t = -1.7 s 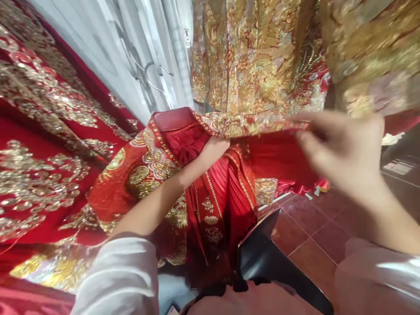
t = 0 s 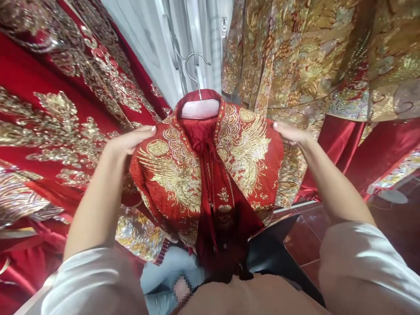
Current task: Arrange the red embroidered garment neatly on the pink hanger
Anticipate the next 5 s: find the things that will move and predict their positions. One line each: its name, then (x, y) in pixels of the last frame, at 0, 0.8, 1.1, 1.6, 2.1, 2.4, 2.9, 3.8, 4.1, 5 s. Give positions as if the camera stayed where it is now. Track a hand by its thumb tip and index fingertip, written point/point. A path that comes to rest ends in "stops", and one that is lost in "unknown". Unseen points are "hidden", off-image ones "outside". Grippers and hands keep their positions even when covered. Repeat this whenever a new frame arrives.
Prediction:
red jacket with gold phoenix embroidery: (207, 171) (207, 170) (209, 171) (208, 165) (207, 168) (210, 157) (208, 158) (210, 161) stops
left hand: (161, 130)/(173, 135) (199, 200)/(185, 192) (198, 207)/(193, 200) (179, 206)/(171, 201) (203, 235)/(203, 240) (215, 206)/(214, 205) (195, 227)/(199, 229) (225, 238)/(219, 228) (223, 235)/(217, 226) (226, 230)/(219, 223)
right hand: (268, 126)/(272, 136) (245, 190)/(251, 177) (253, 198)/(251, 192) (254, 196)/(256, 195) (237, 221)/(242, 229) (225, 205)/(225, 206) (248, 220)/(256, 216) (231, 239)/(234, 235) (228, 236)/(234, 236) (228, 232)/(230, 231)

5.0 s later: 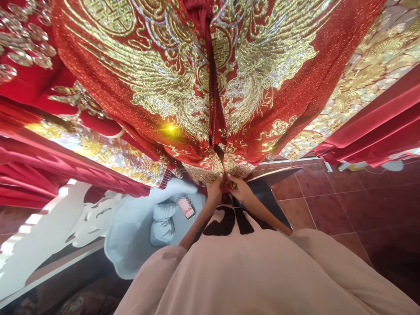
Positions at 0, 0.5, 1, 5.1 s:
left hand: (223, 173)/(217, 166) (220, 175)/(215, 171) (220, 174)/(218, 176) unknown

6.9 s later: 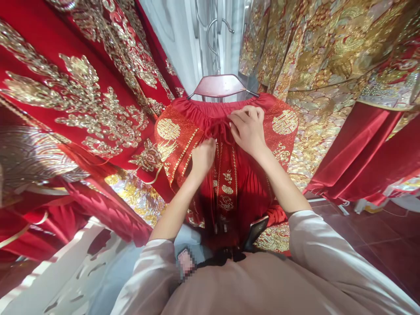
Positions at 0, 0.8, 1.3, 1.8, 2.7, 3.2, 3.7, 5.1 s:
red pleated skirt with gold trim: (224, 164) (225, 166) (225, 167) (226, 168) (223, 170) (218, 177) (219, 182) (219, 176)
left hand: (215, 142)/(212, 146) (229, 155)/(232, 152) (219, 161)/(220, 160) (218, 160)/(222, 164) (158, 115)/(166, 127) (152, 118)/(146, 126) (171, 144)/(156, 153) (128, 64)/(121, 57)
right hand: (232, 124)/(225, 119) (243, 152)/(242, 155) (224, 165)/(221, 162) (222, 170)/(227, 180) (281, 111)/(270, 119) (287, 109)/(294, 107) (273, 137)/(273, 134) (295, 105)/(301, 110)

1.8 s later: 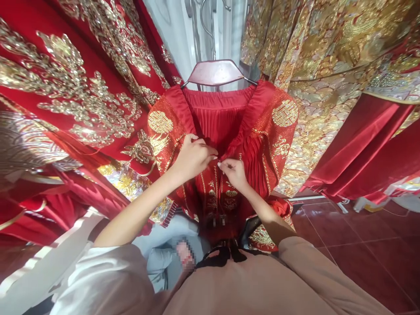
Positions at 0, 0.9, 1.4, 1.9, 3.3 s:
red pleated skirt with gold trim: (222, 162) (219, 164) (213, 171) (214, 176) (213, 170)
left hand: (212, 154)/(217, 158) (148, 105)/(158, 118) (144, 108)/(139, 117) (165, 136)/(149, 145) (115, 47)/(107, 39)
right hand: (217, 164)/(222, 174) (280, 102)/(268, 111) (288, 101)/(295, 99) (272, 131)/(272, 128) (295, 96)/(301, 101)

